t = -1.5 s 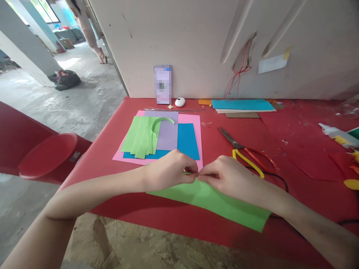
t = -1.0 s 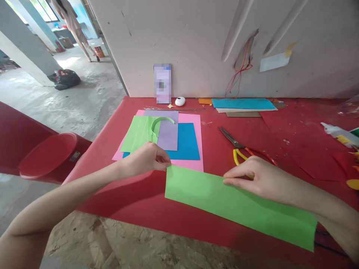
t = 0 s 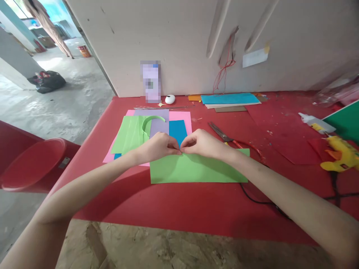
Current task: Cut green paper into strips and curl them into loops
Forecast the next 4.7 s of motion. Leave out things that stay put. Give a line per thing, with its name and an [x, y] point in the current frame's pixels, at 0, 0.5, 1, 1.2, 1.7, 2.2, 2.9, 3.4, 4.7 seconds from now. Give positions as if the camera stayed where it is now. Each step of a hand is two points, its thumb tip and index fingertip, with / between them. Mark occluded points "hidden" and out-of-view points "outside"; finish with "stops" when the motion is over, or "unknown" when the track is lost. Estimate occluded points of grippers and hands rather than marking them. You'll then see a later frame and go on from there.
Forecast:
folded green paper sheet: [197, 167] [183, 169] [180, 168] [177, 168] [161, 167] [166, 173] [163, 171] [169, 170] [203, 164]
left hand: [180, 154]/[177, 156] [165, 152]/[162, 155] [183, 155]/[176, 163] [179, 154]/[169, 162] [169, 155]/[152, 161] [169, 161]/[150, 162] [169, 157]/[147, 156] [171, 161]/[161, 166] [152, 151]/[156, 133]
right hand: [183, 151]/[181, 153] [202, 153]/[200, 155] [185, 154]/[183, 158] [185, 154]/[181, 156] [203, 154]/[203, 156] [187, 156]/[181, 155] [201, 153]/[204, 158] [191, 164]/[189, 163] [218, 153]/[210, 150]

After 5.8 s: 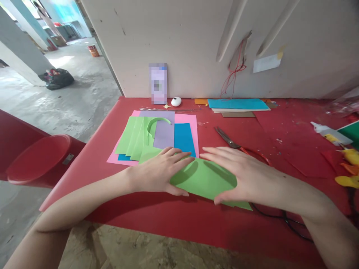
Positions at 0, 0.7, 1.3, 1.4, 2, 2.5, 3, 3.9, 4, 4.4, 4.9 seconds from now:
folded green paper sheet: [199, 178] [207, 181] [176, 167] [174, 167] [175, 164] [191, 180] [202, 178] [220, 189] [218, 190] [216, 184] [234, 170]
left hand: [188, 197]/[195, 159] [177, 171]/[172, 171] [198, 183]/[202, 151] [199, 187]/[202, 150] [190, 168]/[195, 168] [187, 171]/[164, 181] [176, 166]/[153, 169] [205, 169]/[208, 174] [202, 171]/[203, 175] [192, 162]/[193, 170] [158, 138]/[161, 140]
right hand: [213, 201]/[199, 155] [228, 142]/[225, 132] [203, 162]/[194, 147] [203, 166]/[193, 150] [227, 172]/[225, 170] [254, 173]/[232, 179] unknown

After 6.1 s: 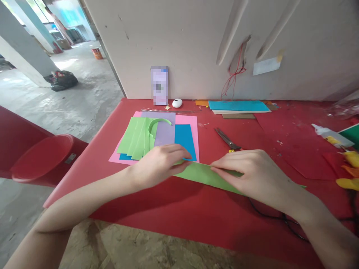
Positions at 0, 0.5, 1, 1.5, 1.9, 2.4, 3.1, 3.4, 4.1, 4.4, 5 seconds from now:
folded green paper sheet: [216, 177] [217, 179] [221, 175] [226, 171] [207, 164] [193, 148] [189, 150] [198, 117] [176, 124] [177, 124] [165, 109]
scissors with red and yellow handles: [234, 147] [234, 147] [234, 147] [234, 147] [234, 147] [234, 147] [234, 147] [234, 147] [234, 147] [238, 149] [247, 129]
left hand: [187, 161]/[188, 161] [193, 162]/[192, 167] [161, 132]/[163, 134] [197, 165]/[187, 170] [189, 156]/[181, 163] [169, 136]/[171, 143] [168, 137]/[167, 144] [128, 84]/[161, 96] [180, 129]/[179, 132] [177, 126]/[178, 127] [153, 109]/[157, 107]

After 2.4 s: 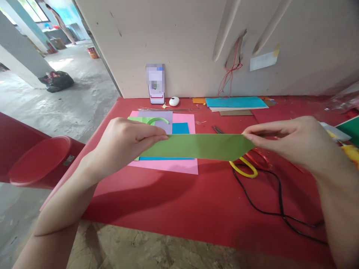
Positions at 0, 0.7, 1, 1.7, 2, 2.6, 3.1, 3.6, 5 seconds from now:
folded green paper sheet: [190, 147] [185, 149] [194, 115] [173, 123] [174, 123] [161, 108] [159, 107] [158, 107] [150, 93]
scissors with red and yellow handles: [237, 152] [237, 152] [237, 152] [237, 152] [241, 145] hidden hidden hidden hidden
left hand: [164, 136]/[167, 143] [163, 137]/[163, 144] [118, 83]/[155, 94] [176, 128]/[176, 131] [173, 125]/[175, 126] [148, 108]/[152, 106] [147, 108]/[152, 107] [147, 109]/[152, 106] [140, 101]/[150, 98]
right hand: [245, 138]/[240, 136] [244, 138]/[231, 127] [249, 126]/[239, 132] [244, 151]/[241, 148] [234, 158]/[233, 150] [234, 151]/[218, 134] [240, 168]/[211, 155] [239, 168]/[209, 154] [265, 165]/[240, 166]

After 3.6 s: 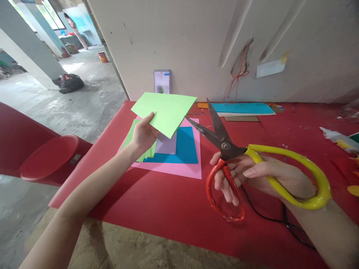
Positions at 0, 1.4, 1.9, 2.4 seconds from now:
folded green paper sheet: [164, 111] [158, 97] [154, 93] [158, 107]
left hand: [154, 113]/[159, 110] [148, 105]/[157, 103] [139, 101]/[153, 100] [173, 133]/[178, 134]
right hand: [244, 175]/[214, 159] [271, 173]/[245, 172] unknown

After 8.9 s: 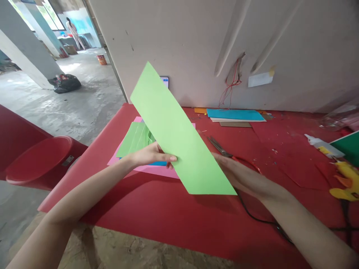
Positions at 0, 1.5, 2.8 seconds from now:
folded green paper sheet: [177, 136] [180, 151] [205, 155]
left hand: [177, 160]/[176, 161] [178, 165]/[191, 144] [131, 102]/[160, 121]
right hand: [209, 155]/[190, 155] [202, 160]/[197, 143] [241, 150]/[239, 143]

